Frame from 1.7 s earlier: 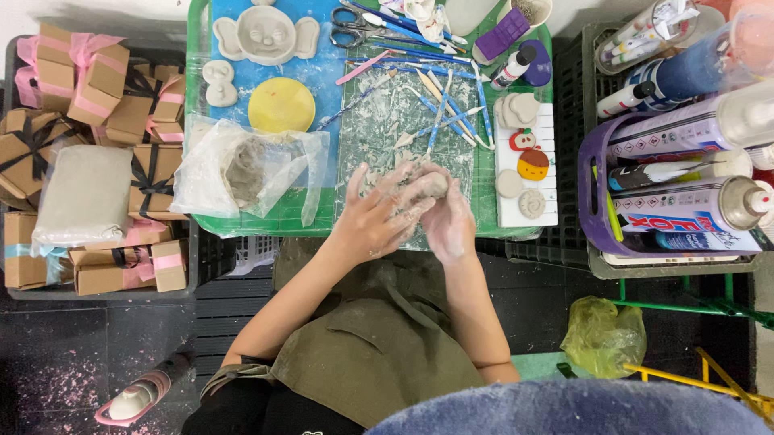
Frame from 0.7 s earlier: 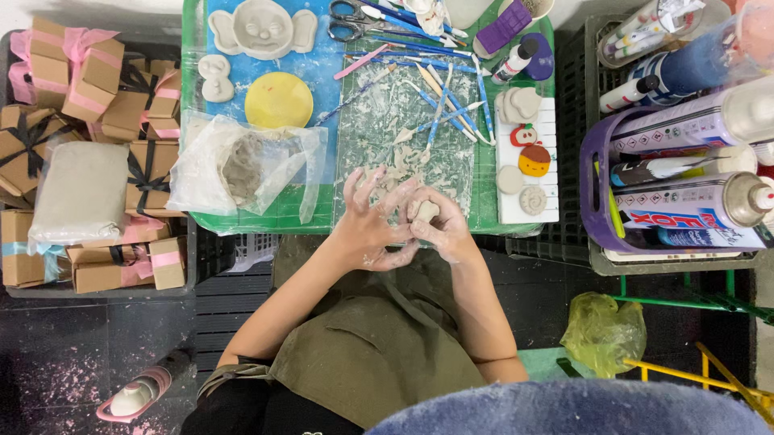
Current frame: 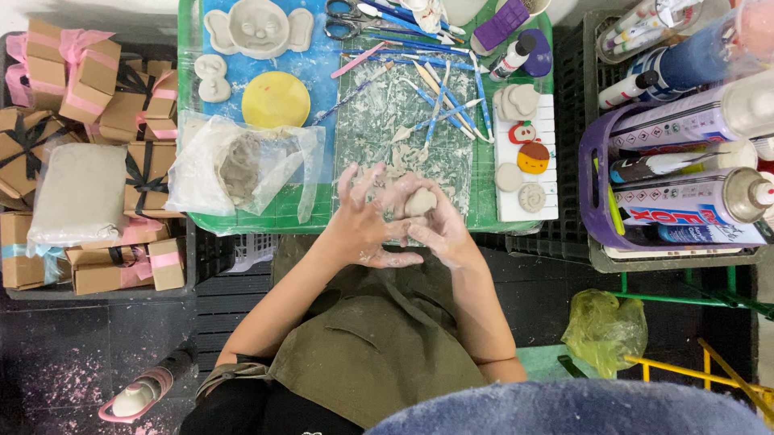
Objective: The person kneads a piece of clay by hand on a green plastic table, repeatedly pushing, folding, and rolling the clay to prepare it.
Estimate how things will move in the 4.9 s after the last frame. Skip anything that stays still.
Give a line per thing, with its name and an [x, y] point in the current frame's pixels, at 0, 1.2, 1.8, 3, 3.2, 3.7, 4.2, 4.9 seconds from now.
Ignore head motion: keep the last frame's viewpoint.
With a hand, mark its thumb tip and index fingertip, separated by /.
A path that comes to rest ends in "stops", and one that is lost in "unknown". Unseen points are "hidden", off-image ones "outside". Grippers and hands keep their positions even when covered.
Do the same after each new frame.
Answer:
small lump of grey clay: [420, 203] [435, 191] [435, 191] [425, 194] [417, 187] [428, 178] stops
left hand: [423, 255]/[421, 220] [382, 193]/[376, 205] [373, 172]/[383, 154] [384, 177]/[405, 176] [401, 198]/[416, 164] [415, 216]/[417, 173] [410, 209]/[422, 161] [421, 214]/[429, 174]
right hand: [415, 226]/[410, 189] [447, 177]/[438, 178] [445, 177]/[437, 180] [434, 182]/[424, 180] [431, 179]/[415, 163] [415, 169]/[412, 167] [402, 187]/[410, 158] [420, 185]/[416, 160]

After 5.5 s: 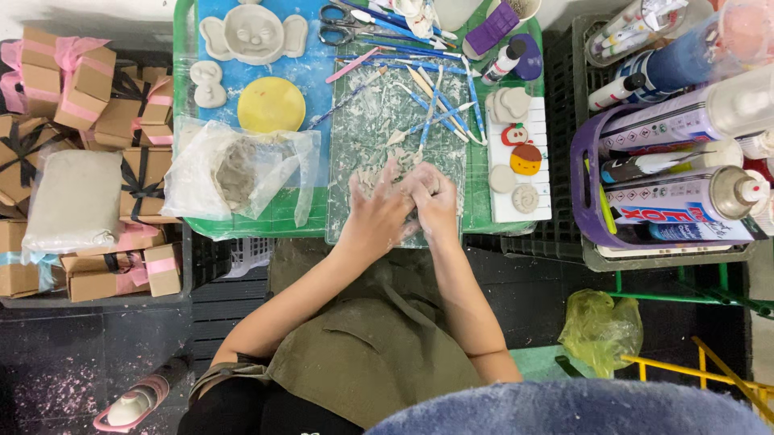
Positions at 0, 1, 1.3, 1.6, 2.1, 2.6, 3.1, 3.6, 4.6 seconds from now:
small lump of grey clay: [423, 181] [415, 198] [420, 200] [423, 201] [430, 203] [437, 205] hidden hidden [432, 176]
left hand: [415, 224]/[415, 186] [409, 240]/[408, 217] [414, 256]/[401, 238] [413, 254]/[402, 227] [411, 246]/[410, 213] [404, 230]/[412, 208] [421, 253]/[411, 229] [412, 243]/[409, 215] [399, 227]/[390, 154]
right hand: [410, 180]/[411, 179] [404, 215]/[408, 183] [406, 204]/[413, 190] [407, 195]/[410, 190] [453, 192]/[437, 186] [428, 220]/[441, 177] [422, 212]/[411, 218] [449, 181]/[432, 206] [452, 158]/[428, 142]

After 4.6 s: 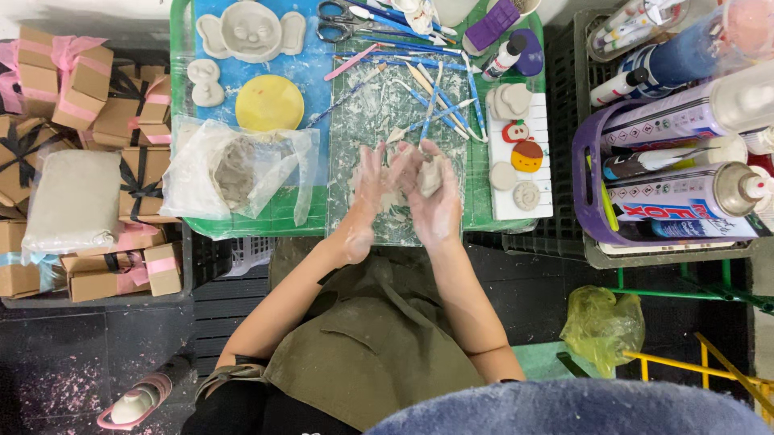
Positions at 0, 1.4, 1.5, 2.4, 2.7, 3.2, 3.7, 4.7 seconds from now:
small lump of grey clay: [429, 176] [407, 189] [402, 190] [458, 158] [440, 172] [409, 193] hidden hidden
left hand: [396, 228]/[386, 154] [315, 173]/[381, 154] [314, 170]/[382, 155] [350, 200]/[394, 149] [319, 170]/[381, 171] [306, 169]/[364, 166] [302, 175]/[387, 161] [426, 191]/[427, 142]
right hand: [449, 158]/[425, 141] [393, 194]/[398, 168] [390, 194]/[399, 171] [493, 159]/[452, 150] [463, 166]/[432, 145] [408, 204]/[419, 166] [399, 224]/[389, 220] [457, 202]/[448, 147]

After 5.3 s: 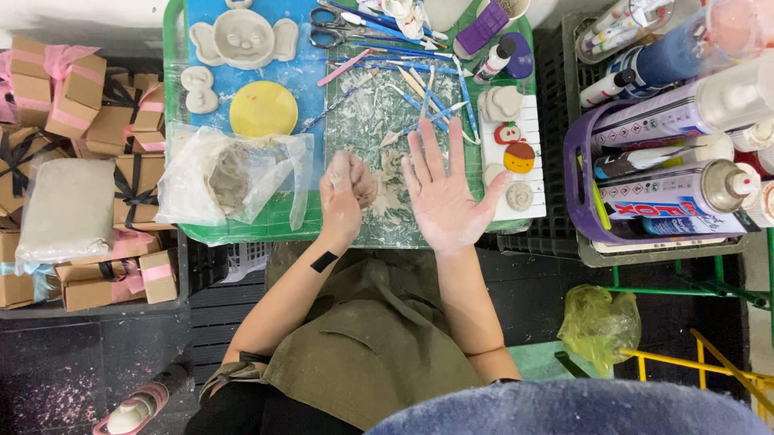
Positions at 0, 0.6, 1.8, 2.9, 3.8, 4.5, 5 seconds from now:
small lump of grey clay: [352, 181] [334, 179] [447, 222] [435, 205] [414, 190] [407, 183] [346, 172]
left hand: [338, 155]/[351, 183] [323, 144]/[332, 193] [424, 234]/[433, 220] [420, 219]/[423, 204] [398, 198]/[392, 178] [396, 199]/[390, 174] [343, 169]/[361, 149]
right hand: [516, 172]/[454, 120] [492, 167]/[445, 125] [456, 152]/[428, 155] [431, 171]/[429, 158] [411, 201]/[414, 176] [419, 207]/[417, 166] [418, 213]/[418, 169]

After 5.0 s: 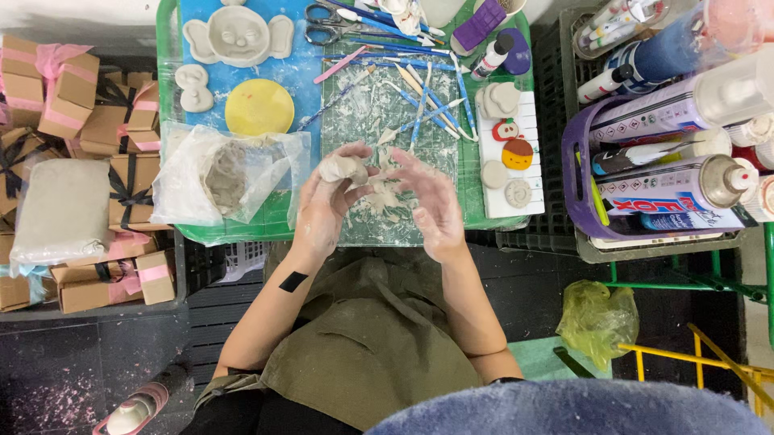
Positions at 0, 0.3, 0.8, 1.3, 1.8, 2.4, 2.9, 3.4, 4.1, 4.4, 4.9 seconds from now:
small lump of grey clay: [342, 169] [368, 177] [376, 188] [371, 185] [368, 185] [391, 199] [391, 201] [360, 185] [371, 213] [373, 219] [370, 210]
left hand: [339, 166]/[357, 145] [353, 177]/[379, 156] [383, 205]/[379, 171] [373, 199]/[374, 171] [374, 199]/[374, 173] [398, 213]/[389, 181] [391, 210]/[392, 187] [367, 191]/[355, 171] [401, 203]/[393, 195] [396, 199]/[394, 192] [395, 201]/[390, 189]
right hand: [416, 211]/[415, 166] [393, 205]/[392, 177] [407, 188]/[423, 201] [413, 181]/[407, 188] [430, 182]/[409, 188] [427, 190]/[408, 202] [391, 201]/[386, 199] [417, 205]/[417, 191] [422, 214]/[403, 190] [413, 216]/[404, 191] [414, 215]/[400, 197]

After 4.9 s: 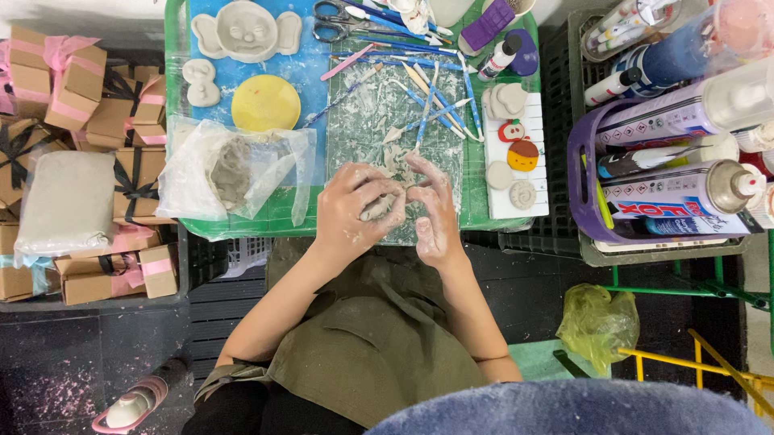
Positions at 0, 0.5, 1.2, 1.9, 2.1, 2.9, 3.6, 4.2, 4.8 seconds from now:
small lump of grey clay: [376, 208] [372, 216] [353, 188] [358, 189] [367, 193] [367, 212] hidden hidden hidden
left hand: [401, 199]/[397, 188] [393, 204]/[398, 190] [373, 181]/[374, 178] [383, 188]/[379, 175] [404, 207]/[388, 164] [397, 203]/[391, 199] [397, 202]/[405, 188] [398, 195]/[393, 189] [391, 201]/[404, 176]
right hand: [420, 214]/[406, 196] [420, 214]/[407, 189] [429, 207]/[411, 197] [383, 215]/[399, 206] [385, 218]/[392, 202] [381, 219]/[392, 208] [377, 241]/[394, 232] [374, 238]/[392, 230] [375, 241]/[389, 229]

